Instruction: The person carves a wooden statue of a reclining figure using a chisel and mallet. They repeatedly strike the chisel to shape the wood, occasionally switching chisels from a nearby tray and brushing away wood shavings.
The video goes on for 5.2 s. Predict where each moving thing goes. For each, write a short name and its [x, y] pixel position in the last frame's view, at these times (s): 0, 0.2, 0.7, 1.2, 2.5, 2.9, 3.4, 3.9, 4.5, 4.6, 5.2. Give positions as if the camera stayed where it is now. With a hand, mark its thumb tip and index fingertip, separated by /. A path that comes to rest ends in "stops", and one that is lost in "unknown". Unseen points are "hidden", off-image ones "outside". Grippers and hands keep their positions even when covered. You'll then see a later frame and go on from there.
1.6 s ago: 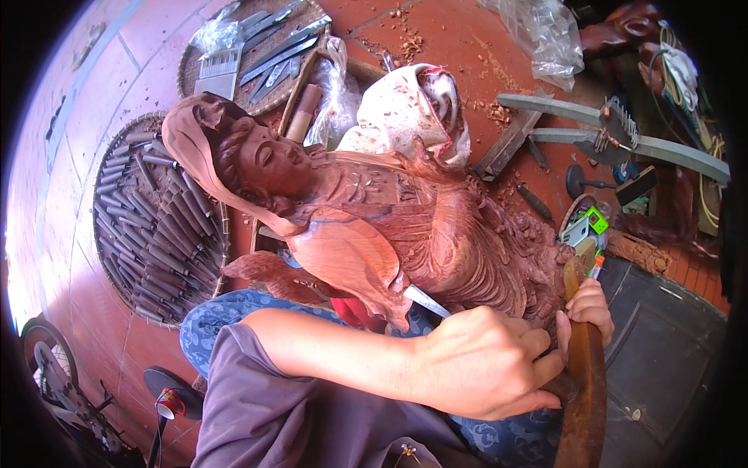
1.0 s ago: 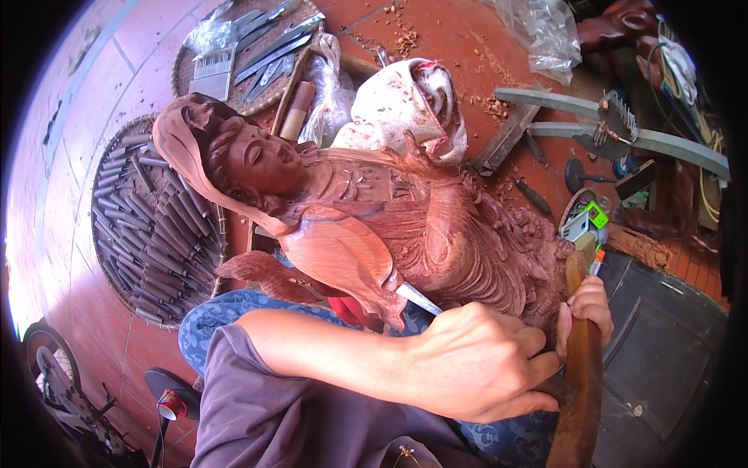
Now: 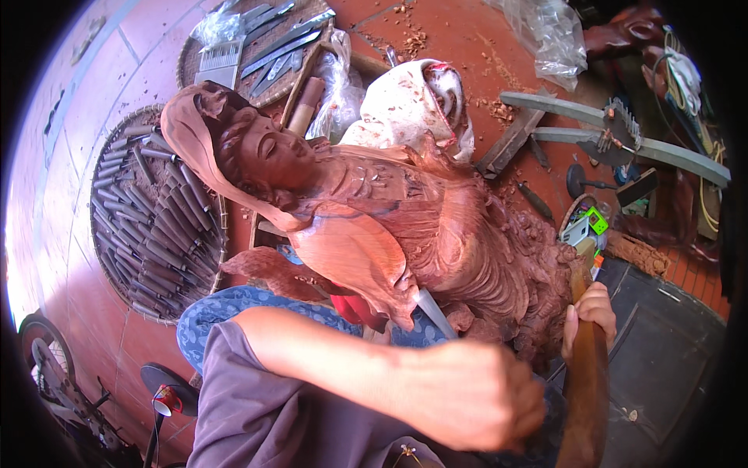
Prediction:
wooden mallet: [587, 369] [585, 377] [549, 395] [542, 400] [543, 434] [544, 443] [564, 434] [592, 404] [577, 408] [576, 407] [575, 416]
wide chisel with dark wooden handle: [446, 329] [443, 350] [414, 337] [410, 335] [409, 335] [412, 326] [411, 323] [435, 356] [429, 339] [427, 337] [426, 329]
left hand: [510, 447]/[514, 408] [469, 461]/[463, 443] outside/[409, 429] [406, 463]/[401, 426] outside/[409, 427] [422, 466]/[409, 422] [434, 465]/[421, 420] outside/[502, 443] outside/[445, 436] outside/[442, 436] outside/[445, 440]
right hand: [571, 304]/[585, 314] [570, 316]/[585, 328] [545, 336]/[560, 352] [536, 345]/[558, 359] [562, 369]/[584, 392] [571, 377]/[589, 401] [579, 374]/[597, 397] [585, 345]/[604, 364] [570, 346]/[590, 366] [568, 345]/[588, 364] [574, 359]/[591, 378]

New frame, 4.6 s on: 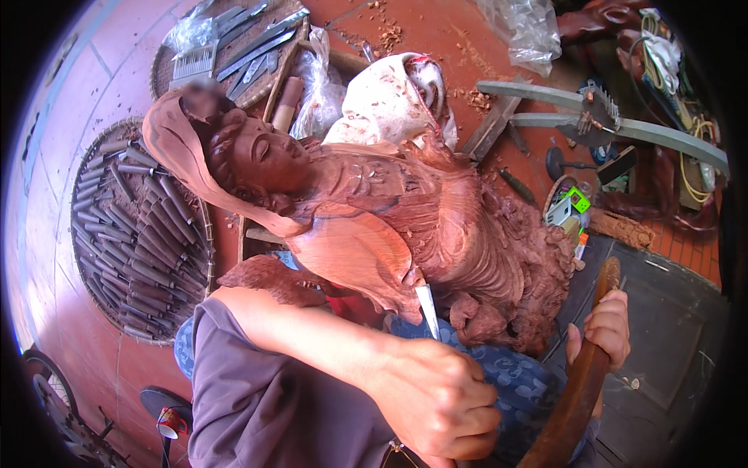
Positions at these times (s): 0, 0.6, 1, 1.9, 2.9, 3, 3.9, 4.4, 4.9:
wooden mallet: [584, 380] [585, 388] [593, 395] [600, 391] [599, 394] [603, 378] [598, 361] [600, 361] [600, 371]
wide chisel with dark wooden handle: [434, 330] [433, 322] [434, 316] [435, 304] [442, 316] [436, 312] [428, 300] [450, 308] [442, 314]
left hand: outside/[462, 425] outside/[467, 428] outside/[487, 424] [463, 465]/[487, 409] outside/[506, 412] outside/[512, 405] [506, 449]/[508, 392] [514, 438]/[523, 392] [505, 465]/[515, 402]
right hand: [569, 323]/[591, 339] [576, 334]/[596, 350] [615, 335]/[623, 360] [620, 325]/[628, 347] [604, 323]/[614, 345] [603, 323]/[616, 344] [602, 294]/[614, 311] [587, 292]/[602, 304] [591, 304]/[607, 316]

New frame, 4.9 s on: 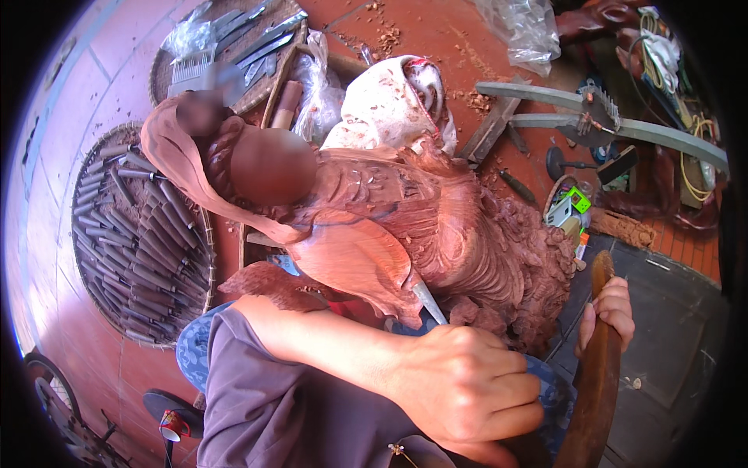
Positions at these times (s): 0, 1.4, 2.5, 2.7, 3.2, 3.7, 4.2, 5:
wooden mallet: [598, 369] [616, 353] [596, 357] [603, 356] [619, 361] [631, 356] [626, 363] [624, 365]
wide chisel with dark wooden handle: [439, 317] [431, 358] hidden hidden hidden hidden hidden hidden
narrow chisel with dark wooden handle: hidden hidden hidden hidden hidden [466, 330] [456, 315] [444, 309]
left hand: [505, 463]/[513, 402] [506, 461]/[507, 424] [169, 237]/[152, 241] [170, 236]/[148, 237] [260, 387]/[237, 354] [518, 458]/[540, 429] [524, 450]/[560, 416] outside/[544, 418]
right hand: [588, 302]/[604, 314] [611, 293]/[625, 307] [584, 269]/[607, 287] [590, 269]/[612, 286] [604, 283]/[625, 299] [608, 294]/[630, 304] [604, 298]/[625, 307] [610, 303]/[628, 316]

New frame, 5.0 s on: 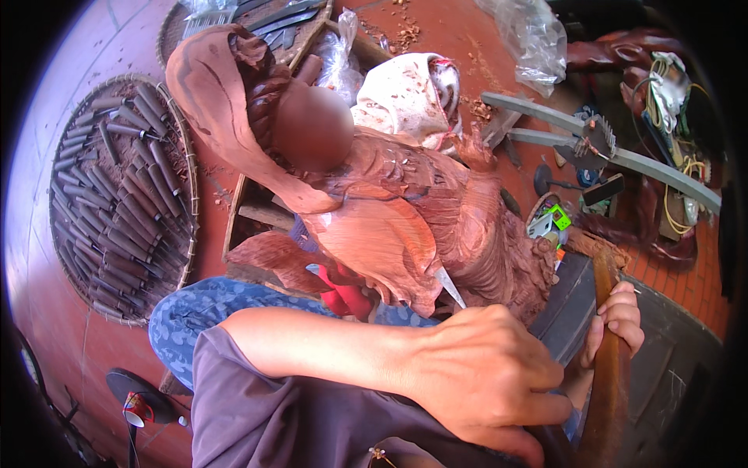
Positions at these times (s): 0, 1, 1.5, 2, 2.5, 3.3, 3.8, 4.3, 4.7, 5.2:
wooden mallet: [610, 369] [603, 368] [611, 365] [606, 364] [612, 358] [604, 358] [612, 361] [602, 356] [608, 347] [591, 348]
narrow chisel with dark wooden handle: [458, 300] [448, 285] [457, 296] [454, 286] [452, 282] [454, 290] [455, 285] [448, 279] [455, 295] [449, 283]
left hand: [526, 464]/[549, 408] [527, 440]/[552, 382] [539, 442]/[549, 387] [547, 434]/[567, 374] [553, 429]/[553, 368] [543, 430]/[564, 373] [548, 439]/[571, 373] [545, 421]/[561, 361] [546, 423]/[560, 369] [549, 406]/[558, 355]
right hand: [599, 312]/[616, 324] [603, 302]/[615, 316] [598, 300]/[614, 311] [595, 300]/[610, 310] [595, 294]/[609, 304] [586, 292]/[602, 302] [602, 299]/[615, 308] [590, 289]/[604, 297] [581, 285]/[597, 292] [577, 288]/[591, 295]

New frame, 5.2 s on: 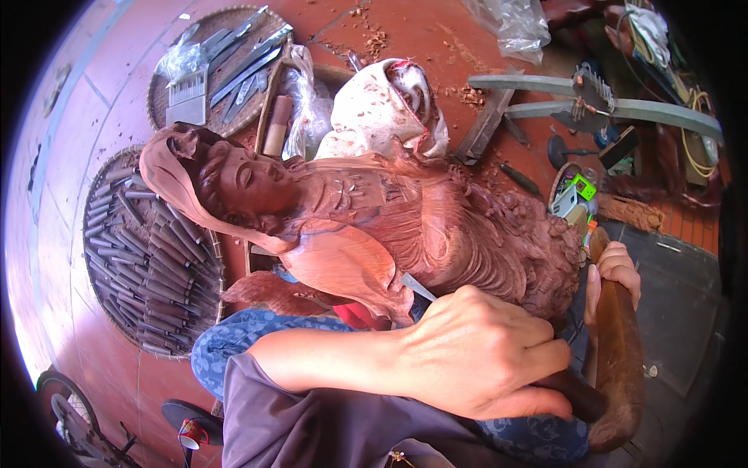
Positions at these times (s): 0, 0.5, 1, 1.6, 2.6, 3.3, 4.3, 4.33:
wooden mallet: [616, 337] [619, 321] [624, 318] [635, 324] [635, 315] [640, 312] [547, 134] [542, 131]
narrow chisel with dark wooden handle: [428, 295] [424, 289] [437, 299] [427, 287] [453, 298] [422, 278] [381, 398] [376, 397]
left hand: [548, 416]/[557, 360] [557, 396]/[557, 340] [558, 407]/[569, 346] [559, 402]/[566, 338] [568, 399]/[581, 342] [579, 348]/[572, 290] [412, 414]/[382, 387] [407, 415]/[375, 388]
right hand: [595, 269]/[610, 277] [589, 260]/[604, 267] [586, 257]/[601, 261] [598, 262]/[615, 267] [596, 254]/[611, 257] [588, 257]/[607, 259] [503, 147]/[505, 130] [497, 147]/[499, 131]

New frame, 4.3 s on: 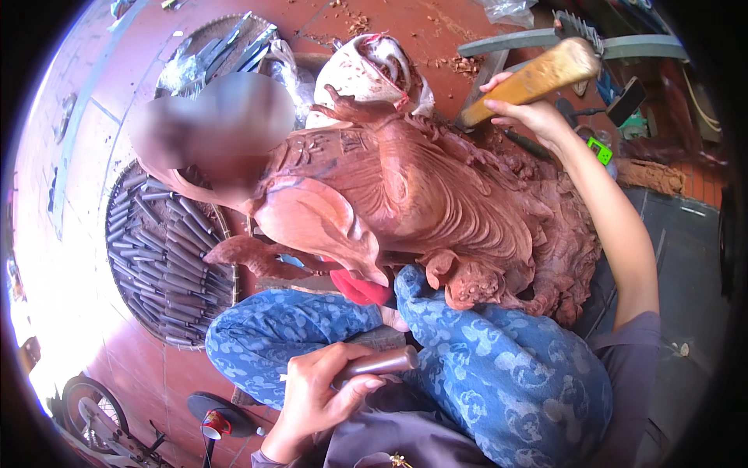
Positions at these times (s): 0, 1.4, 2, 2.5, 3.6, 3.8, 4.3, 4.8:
wooden mallet: [532, 81] [534, 97] [535, 87] [537, 86] [541, 99] [542, 102] [554, 98] [564, 91]
narrow chisel with dark wooden handle: [365, 365] [381, 363] [340, 296] [312, 308] [387, 322] [387, 325] [401, 330] [185, 355]
left hand: [393, 384]/[368, 357] [402, 376]/[377, 359] [398, 350]/[288, 203] [369, 347]/[272, 230] [403, 331]/[393, 314] [412, 336]/[401, 313] [413, 335]/[422, 319] [135, 326]/[151, 293]
right hand: [488, 104]/[488, 88] [500, 124]/[498, 104] [499, 115]/[495, 98] [500, 117]/[498, 100] [505, 121]/[503, 104] [506, 120]/[506, 103] [513, 114]/[514, 99] [524, 110]/[521, 94]

